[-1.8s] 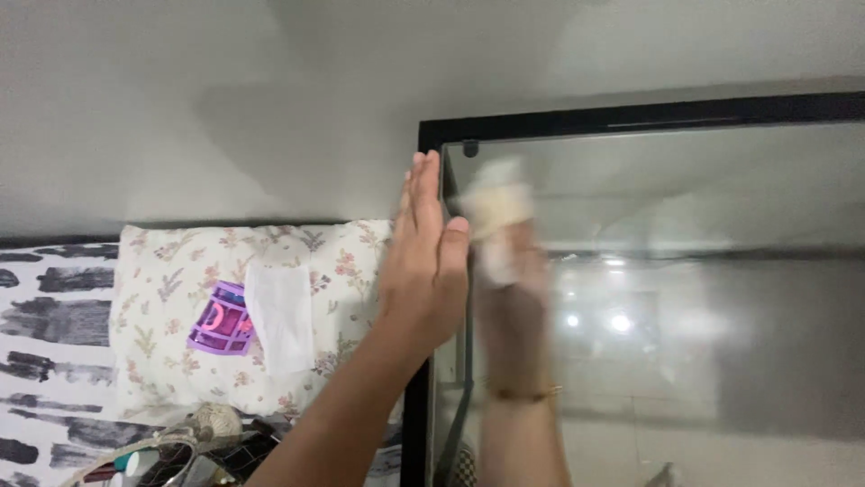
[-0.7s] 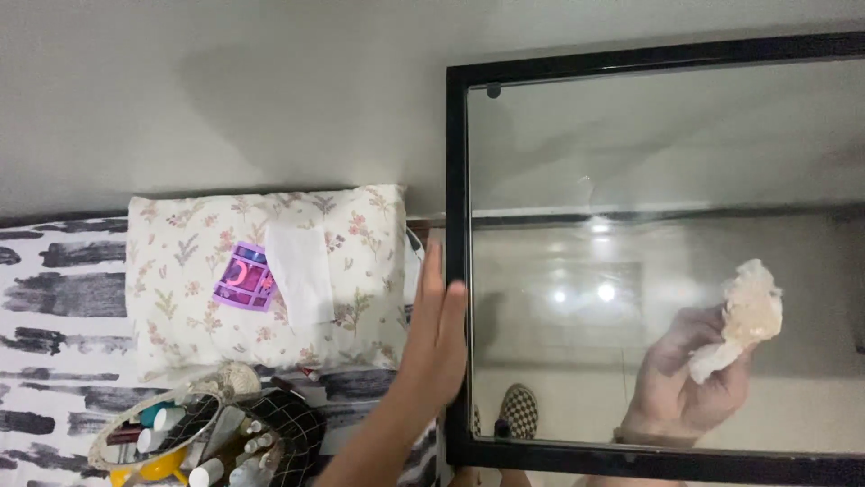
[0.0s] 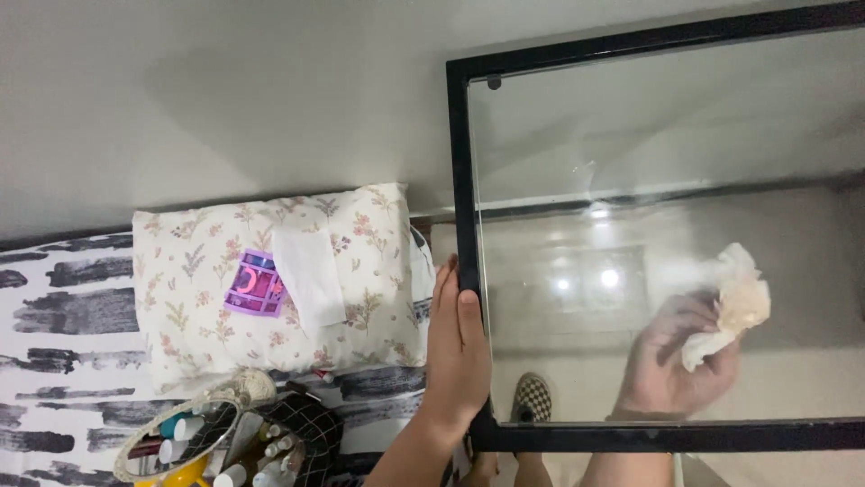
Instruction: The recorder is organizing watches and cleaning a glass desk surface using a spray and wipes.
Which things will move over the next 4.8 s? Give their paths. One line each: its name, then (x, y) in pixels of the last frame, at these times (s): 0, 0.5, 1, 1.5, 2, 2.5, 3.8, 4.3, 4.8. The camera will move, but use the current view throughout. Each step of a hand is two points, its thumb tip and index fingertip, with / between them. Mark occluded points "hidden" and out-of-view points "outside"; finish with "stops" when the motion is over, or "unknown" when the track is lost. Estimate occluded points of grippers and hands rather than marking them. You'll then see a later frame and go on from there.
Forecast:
crumpled white wipe: (734, 303) (492, 354) (635, 334) (650, 359) (494, 312) outside (679, 151) (825, 170) outside
left hand: (465, 289)/(463, 261) (442, 288)/(445, 264) (433, 274)/(423, 243) (384, 259)/(388, 251) (614, 276)/(531, 223) (629, 276)/(569, 235) (856, 230)/(829, 154) outside outside
right hand: (740, 322)/(730, 294) (504, 368)/(495, 346) (657, 346)/(620, 318) (525, 334)/(515, 312) (520, 319)/(499, 309) outside (782, 188)/(765, 179) outside/(806, 189) outside

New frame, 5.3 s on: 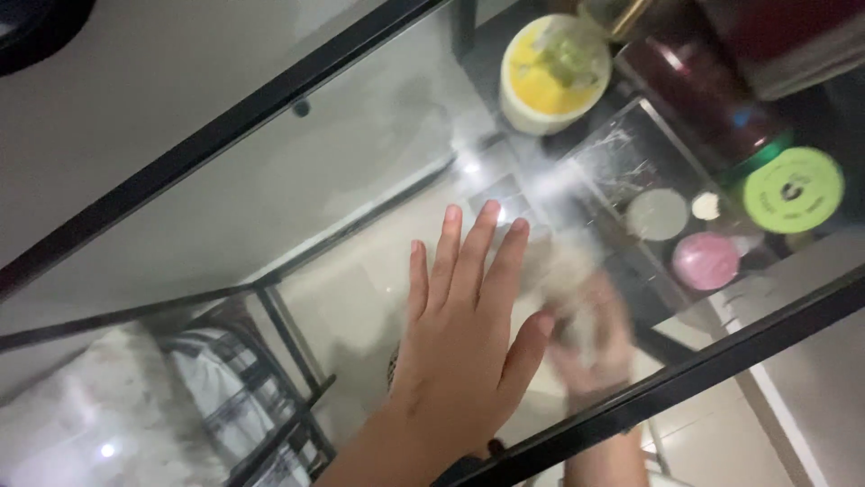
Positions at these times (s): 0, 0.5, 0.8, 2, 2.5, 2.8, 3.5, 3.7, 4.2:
crumpled white wipe: (565, 277) (612, 295) (707, 463) (342, 332) (405, 77) (188, 407) (224, 107) (68, 210) outside
left hand: (543, 320)/(513, 226) (534, 300)/(505, 210) (489, 307)/(461, 224) (297, 370)/(244, 285) (158, 438)/(98, 371) (65, 467)/(21, 411) (60, 486)/(39, 452) outside/(25, 465) outside/(25, 475)
right hand: (545, 314)/(567, 273) (631, 315)/(615, 289) (715, 460)/(700, 453) (333, 405)/(315, 352) (353, 171)/(385, 91) (222, 465)/(187, 393) (203, 173)/(216, 107) (70, 273)/(62, 206) (35, 348)/outside

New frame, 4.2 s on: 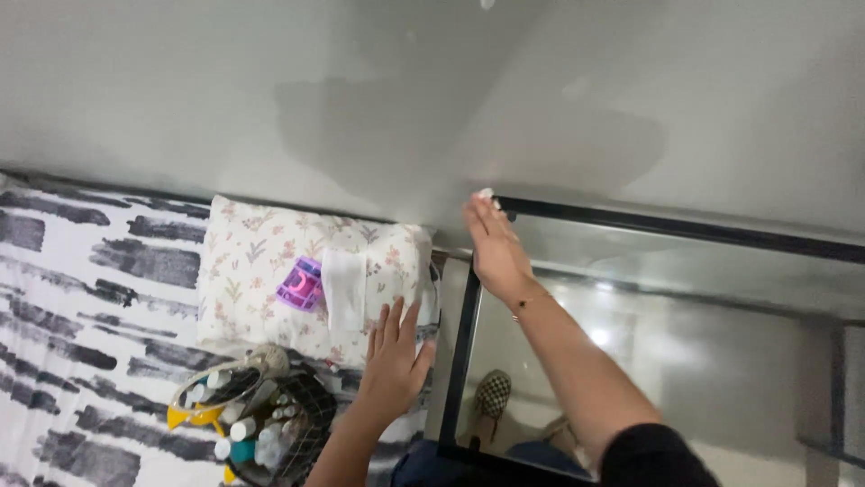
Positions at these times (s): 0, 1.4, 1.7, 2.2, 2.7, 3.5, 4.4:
crumpled white wipe: (488, 199) (544, 418) (601, 438) (606, 447) (589, 439) (466, 432) (515, 414)
left hand: (431, 341)/(413, 303) (560, 390)/(563, 343) (585, 446)/(588, 405) (601, 452)/(605, 429) (589, 452)/(586, 414) (444, 346)/(440, 327) (502, 358)/(491, 315)
right hand: (484, 241)/(472, 206) (554, 464)/(561, 424) (600, 456)/(609, 427) (617, 434)/(620, 424) (597, 445)/(603, 415) (476, 444)/(469, 415) (504, 440)/(506, 417)

